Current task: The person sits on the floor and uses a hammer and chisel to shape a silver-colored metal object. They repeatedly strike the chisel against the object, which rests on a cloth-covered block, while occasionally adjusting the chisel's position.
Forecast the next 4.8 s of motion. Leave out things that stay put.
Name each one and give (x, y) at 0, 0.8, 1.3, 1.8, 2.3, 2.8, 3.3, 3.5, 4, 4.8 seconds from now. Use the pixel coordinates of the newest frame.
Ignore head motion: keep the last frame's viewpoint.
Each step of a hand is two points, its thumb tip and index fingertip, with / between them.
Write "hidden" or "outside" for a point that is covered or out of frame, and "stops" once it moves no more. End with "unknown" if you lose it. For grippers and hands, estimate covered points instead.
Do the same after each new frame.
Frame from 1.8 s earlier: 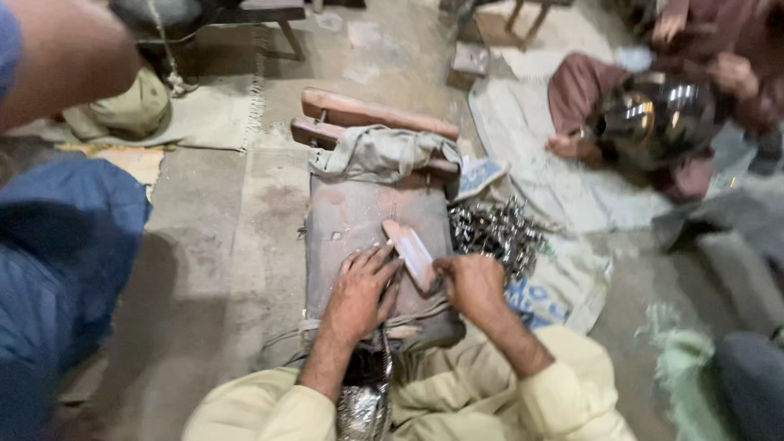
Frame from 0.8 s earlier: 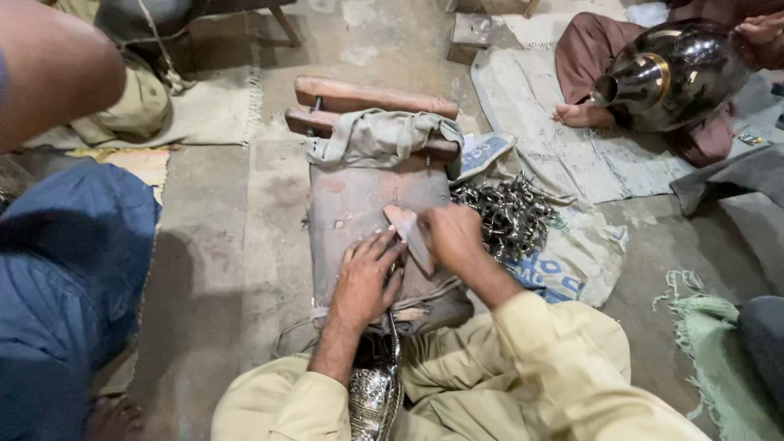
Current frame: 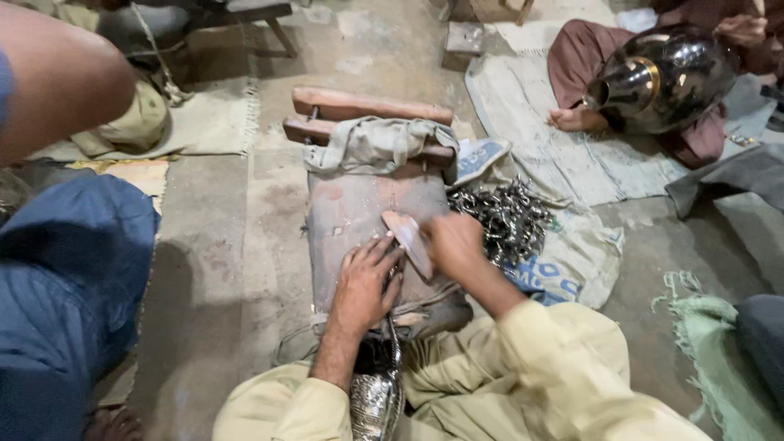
right hand: (428, 240)/(428, 238) (424, 234)/(421, 229) (436, 237)/(431, 232) (427, 226)/(424, 225) (428, 240)/(423, 235) (426, 245)/(425, 241) (438, 252)/(432, 246) (435, 245)/(433, 242) (435, 247)/(431, 240) (407, 238)/(420, 214)

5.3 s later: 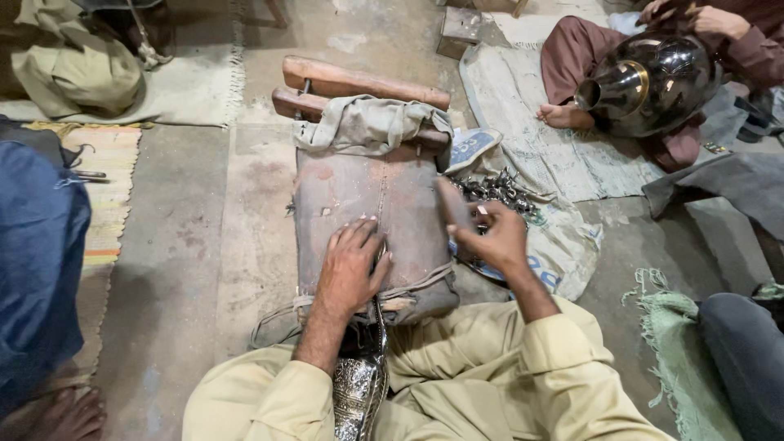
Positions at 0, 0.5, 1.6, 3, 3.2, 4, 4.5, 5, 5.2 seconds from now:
pinkish sharpening stone: (454, 211) hidden (471, 277) stops
small brown chisel: (478, 213) hidden (445, 369) (289, 369) (291, 364) (336, 313) (402, 299) stops
dark wooden mallet stick: hidden hidden hidden hidden (474, 279) (491, 297) (485, 304) (474, 272) (471, 268)
silver metal animal figurine: (359, 380) (364, 388) (372, 398) stops
left hand: (388, 258)/(381, 235) (380, 256)/(380, 238) (436, 376)/(459, 346) (314, 376)/(298, 357) (312, 374)/(300, 355) (355, 334)/(342, 311) (410, 322)/(397, 291) stops
right hand: (449, 233)/(464, 211) (467, 281)/(474, 269) (475, 342)/(468, 334) (436, 277)/(425, 281) (479, 259)/(458, 263) (487, 313)/(475, 303) (485, 332)/(469, 314) (478, 294)/(469, 273) (478, 286)/(471, 269)

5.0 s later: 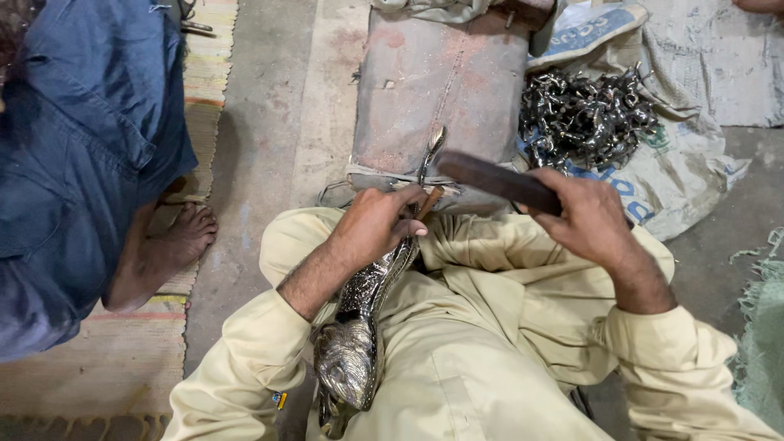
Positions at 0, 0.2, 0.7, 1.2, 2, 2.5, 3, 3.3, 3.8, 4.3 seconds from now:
dark wooden mallet stick: (529, 191) (526, 185) (524, 182) (513, 198) (511, 187) (557, 135) (511, 189) (517, 179) (543, 156) (511, 194)
left hand: (429, 230)/(422, 195) (426, 230)/(418, 198) (428, 231)/(419, 202) (422, 232)/(416, 202) (421, 231)/(413, 207) (421, 230)/(413, 203) (417, 233)/(410, 210) stops
right hand: (525, 217)/(522, 190) (527, 208)/(525, 187) (522, 212)/(528, 189) (522, 215)/(522, 190) (519, 207)/(522, 183) (521, 180)/(536, 165) (524, 206)/(522, 190) (516, 203)/(521, 182) (517, 188)/(528, 168) (523, 208)/(522, 185)

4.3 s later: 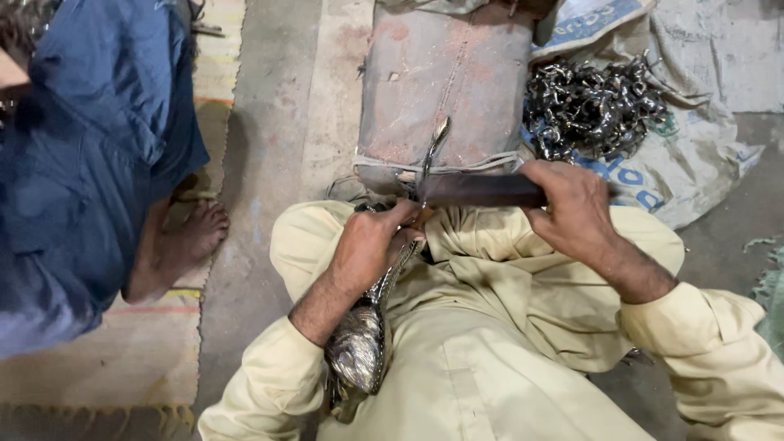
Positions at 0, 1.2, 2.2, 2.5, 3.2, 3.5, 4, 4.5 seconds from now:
small brown chisel: (420, 218) (413, 222) (413, 230) stops
dark wooden mallet stick: (514, 191) (542, 150) (519, 185) (519, 205) (515, 203) (518, 188) (519, 200) (513, 193)
left hand: (420, 234)/(415, 210) (413, 239)/(411, 218) (413, 245)/(408, 222) (414, 248)/(409, 225) (410, 246)/(410, 223) (410, 247)/(412, 219) (413, 245)/(410, 223) (411, 241)/(408, 217)
right hand: (527, 205)/(526, 182) (520, 189)/(531, 172) (517, 208)/(519, 185) (523, 212)/(518, 189) (518, 208)/(511, 181) (519, 210)/(517, 188) (526, 210)/(516, 190) (526, 207)/(518, 180)

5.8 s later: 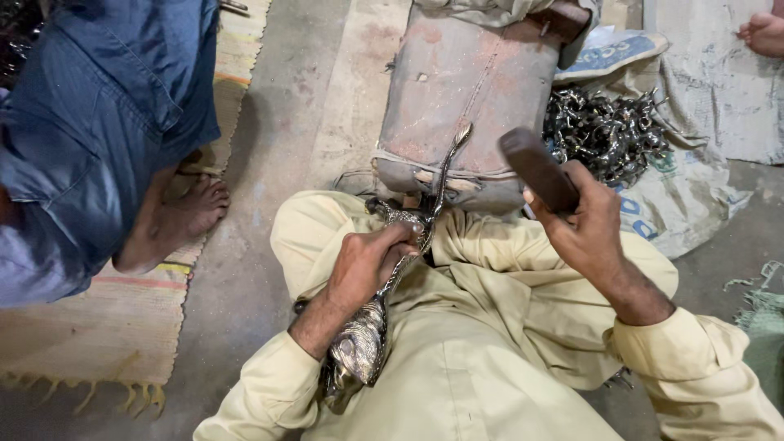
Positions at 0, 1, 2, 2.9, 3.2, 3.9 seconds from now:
dark wooden mallet stick: (548, 181) (529, 214) (514, 205) (517, 195) (514, 201) (514, 216)
right hand: (536, 184)/(553, 169) (536, 221)/(530, 193) (522, 219)/(522, 194) (509, 215)/(525, 198) (519, 208)/(527, 195) (516, 231)/(518, 208)

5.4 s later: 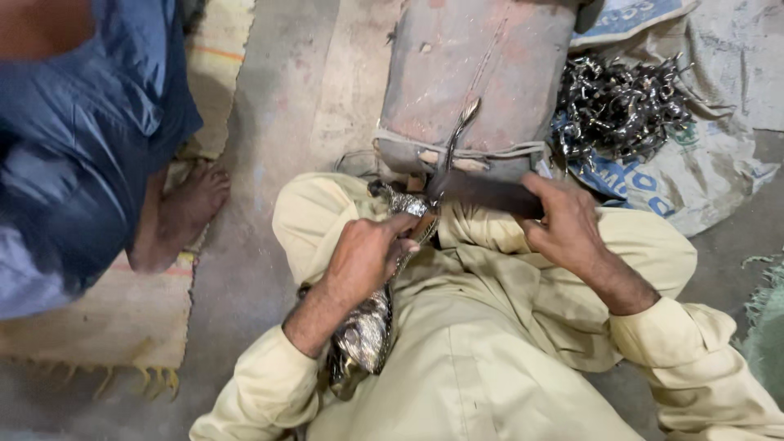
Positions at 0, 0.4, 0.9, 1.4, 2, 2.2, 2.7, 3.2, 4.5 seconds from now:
small brown chisel: (420, 227) (419, 224) (416, 226) (411, 222) (412, 236) (413, 235) (409, 244) stops
dark wooden mallet stick: (517, 198) (517, 203) (516, 189) (510, 183) (510, 192) (505, 202) (510, 188) (503, 215) (507, 213)
left hand: (414, 240)/(411, 221) (404, 245)/(411, 221) (413, 244)/(407, 223) (412, 245)/(405, 222) (408, 246)/(403, 232) (407, 251)/(403, 234) (406, 259)/(403, 241) (406, 260)/(401, 246) (400, 261)/(403, 240)
right hand: (523, 212)/(521, 182) (520, 213)/(521, 186) (523, 211)/(522, 183) (507, 214)/(510, 190) (518, 215)/(515, 190) (514, 215)/(510, 190) (511, 220)/(513, 194) (512, 223)/(509, 199) (512, 222)/(506, 197)

